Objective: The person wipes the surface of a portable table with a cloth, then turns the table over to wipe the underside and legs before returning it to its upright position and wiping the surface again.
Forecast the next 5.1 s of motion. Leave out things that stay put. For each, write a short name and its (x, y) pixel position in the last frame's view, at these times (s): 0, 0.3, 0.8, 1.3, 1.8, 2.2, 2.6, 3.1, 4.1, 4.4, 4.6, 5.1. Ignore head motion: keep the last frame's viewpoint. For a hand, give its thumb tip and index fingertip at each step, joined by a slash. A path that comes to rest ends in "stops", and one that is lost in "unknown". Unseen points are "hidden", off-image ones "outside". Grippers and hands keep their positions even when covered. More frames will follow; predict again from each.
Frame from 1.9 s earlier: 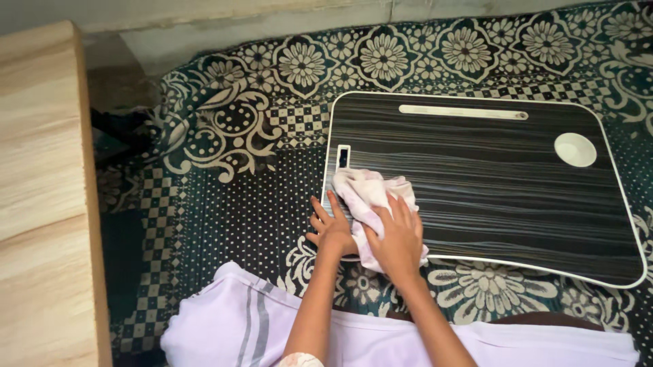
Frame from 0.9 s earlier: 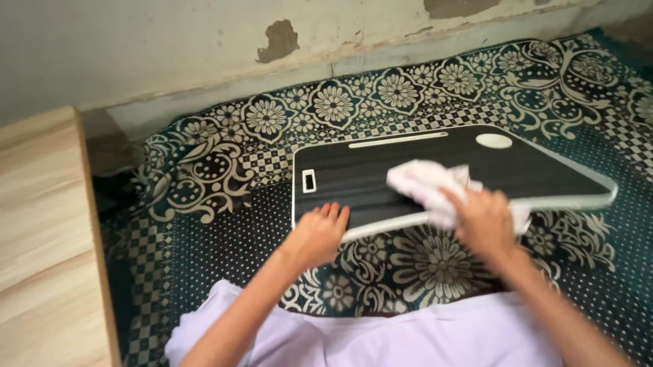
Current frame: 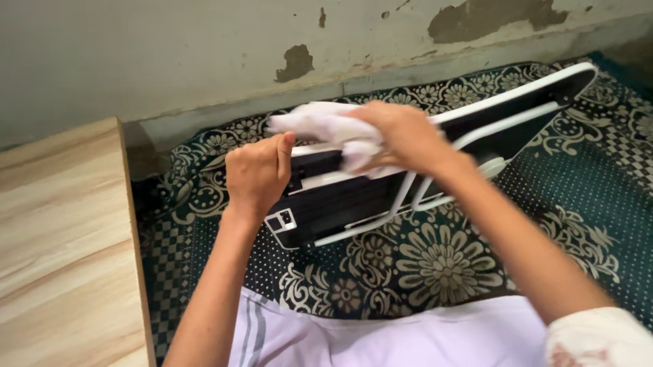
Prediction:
black folding lap table: (418, 168) (419, 163) (410, 162) (392, 163) (405, 159) (397, 160) (399, 158) (397, 160) (406, 164) (407, 165) (410, 161) (409, 155)
white cloth with purple print: (337, 129) (479, 89) (309, 130) (386, 127) (271, 129) (377, 112) (405, 93) (270, 132) (406, 94) (413, 94) (415, 93) (419, 87)
left hand: (292, 133)/(283, 153) (280, 123)/(281, 149) (277, 114)/(278, 136) (209, 149)/(248, 158) (219, 123)/(245, 131) (218, 132)/(246, 141) (218, 131)/(245, 141) (232, 129)/(249, 140) (286, 187)/(275, 190) (294, 160)/(316, 177) (301, 156)/(323, 182) (299, 146)/(325, 173)
right hand: (353, 169)/(345, 118) (474, 129)/(493, 68) (302, 136)/(316, 109) (368, 116)/(387, 109) (253, 114)/(273, 107) (368, 108)/(377, 100) (401, 87)/(417, 80) (258, 119)/(289, 120) (410, 79)/(422, 74) (417, 76)/(420, 75) (421, 73)/(418, 73) (429, 69)/(428, 68)

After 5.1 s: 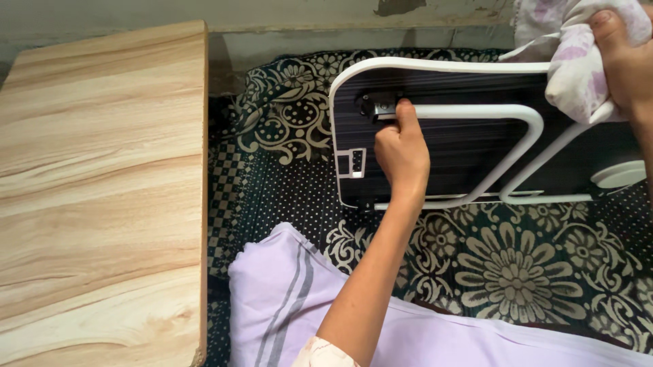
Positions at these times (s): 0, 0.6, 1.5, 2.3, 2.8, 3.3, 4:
black folding lap table: (525, 140) (518, 139) (514, 135) (513, 136) (516, 134) (507, 141) (513, 142)
white cloth with purple print: (574, 53) (565, 54) (560, 56) (560, 61) (561, 61) (548, 65) (555, 61)
left hand: (404, 100)/(423, 139) (430, 98)/(448, 110) (370, 125)/(366, 117) (371, 126)/(376, 136) (369, 120)/(376, 127) (361, 129)/(369, 132) (369, 128)/(374, 136)
right hand: (603, 29)/(598, 29) (598, 39)/(598, 28) (590, 38)/(595, 26) (589, 46)/(590, 37) (583, 47)/(586, 39) (579, 46)/(585, 38) (587, 41)/(582, 38)

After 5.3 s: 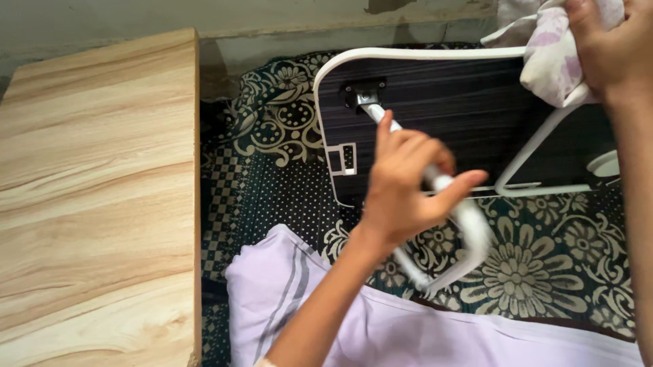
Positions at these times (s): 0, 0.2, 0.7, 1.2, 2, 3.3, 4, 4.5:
left hand: (477, 181)/(442, 177) (418, 188)/(397, 194) (359, 109)/(378, 120) (357, 112)/(370, 118) (366, 113)/(366, 118) (378, 119)/(414, 121) (412, 95)/(391, 123) (397, 116)/(368, 64)
right hand: (582, 20)/(581, 14) (577, 22)/(581, 17) (582, 21)/(582, 17) (581, 24)/(581, 17) (587, 27)/(586, 17) (595, 28)/(603, 14) (584, 27)/(584, 19) (566, 23)/(570, 17)

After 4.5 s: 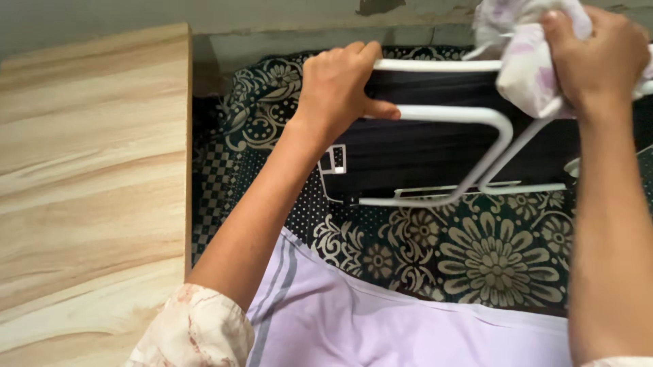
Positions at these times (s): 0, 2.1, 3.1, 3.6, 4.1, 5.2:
black folding lap table: (500, 135) (515, 128) (516, 124) (506, 127) (504, 130) (511, 115)
white cloth with purple print: (529, 53) hidden (486, 166) (462, 193) (439, 205) (460, 203)
left hand: (393, 114)/(368, 62) (420, 80)/(383, 74) (420, 76)/(382, 72) (419, 78)/(381, 74) stops

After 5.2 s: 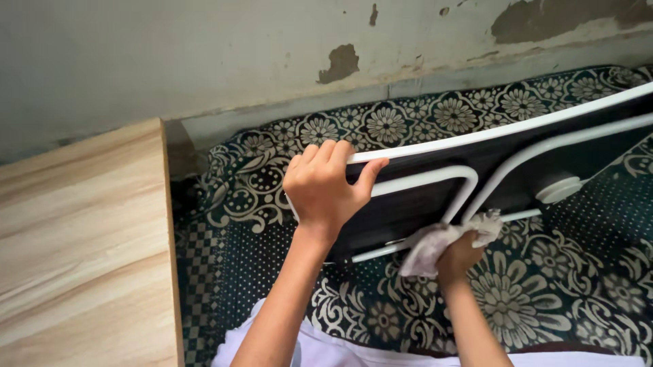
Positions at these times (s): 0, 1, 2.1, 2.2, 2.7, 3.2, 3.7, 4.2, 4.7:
black folding lap table: (474, 183) (473, 187) (472, 197) (472, 193) (487, 189) (486, 195) (505, 231) (494, 273) (473, 274)
white cloth with purple print: (444, 243) (438, 232) (510, 195) (508, 162) (555, 128) (513, 157) (617, 168) (595, 321) (434, 300)
left hand: (383, 159)/(348, 162) (382, 160)/(345, 162) (383, 163)/(347, 164) (383, 165)/(347, 167) (388, 166)/(351, 168) (384, 167)/(353, 169) (305, 245)/(329, 260) (267, 328)/(298, 337) outside
right hand: (480, 231)/(477, 229) (474, 213)/(476, 203) (521, 189)/(561, 183) (512, 148)/(557, 138) (543, 114)/(562, 90) (470, 125)/(495, 120) (605, 139)/(623, 137) (535, 281)/(542, 276) (396, 271)/(405, 260)

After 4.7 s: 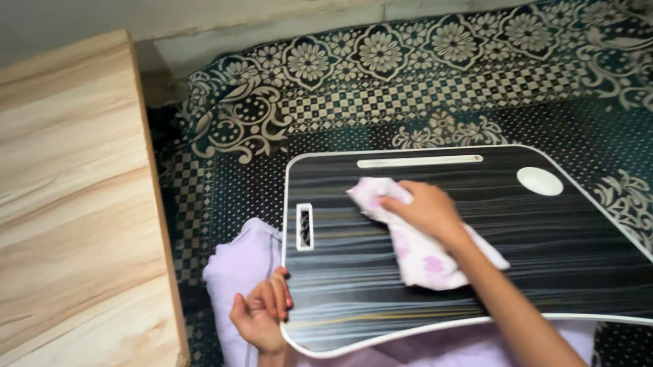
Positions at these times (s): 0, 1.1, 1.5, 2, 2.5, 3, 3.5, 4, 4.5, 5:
black folding lap table: (454, 224) (444, 219) (444, 219) (444, 219) (444, 219) (444, 219) (444, 219) (444, 219) (444, 219) (441, 198)
white cloth with purple print: (418, 236) (428, 250) (525, 247) (442, 261) (569, 250) (407, 268) (551, 229) (433, 208) (456, 195) (477, 177)
left hand: (243, 290)/(273, 308) (372, 260)/(348, 233) (368, 261)/(346, 235) (369, 255)/(348, 229) (380, 264)/(356, 231) (383, 284)/(371, 248) (402, 250)/(378, 218) (350, 202)/(332, 188) (336, 195)/(315, 183) (326, 182)/(302, 180)
right hand: (382, 205)/(396, 194) (418, 231)/(429, 206) (481, 219)/(495, 195) (420, 236)/(435, 216) (537, 219)/(561, 208) (383, 243)/(396, 221) (539, 204)/(566, 199) (417, 196)/(433, 181) (431, 182)/(455, 168) (439, 177)/(457, 161)

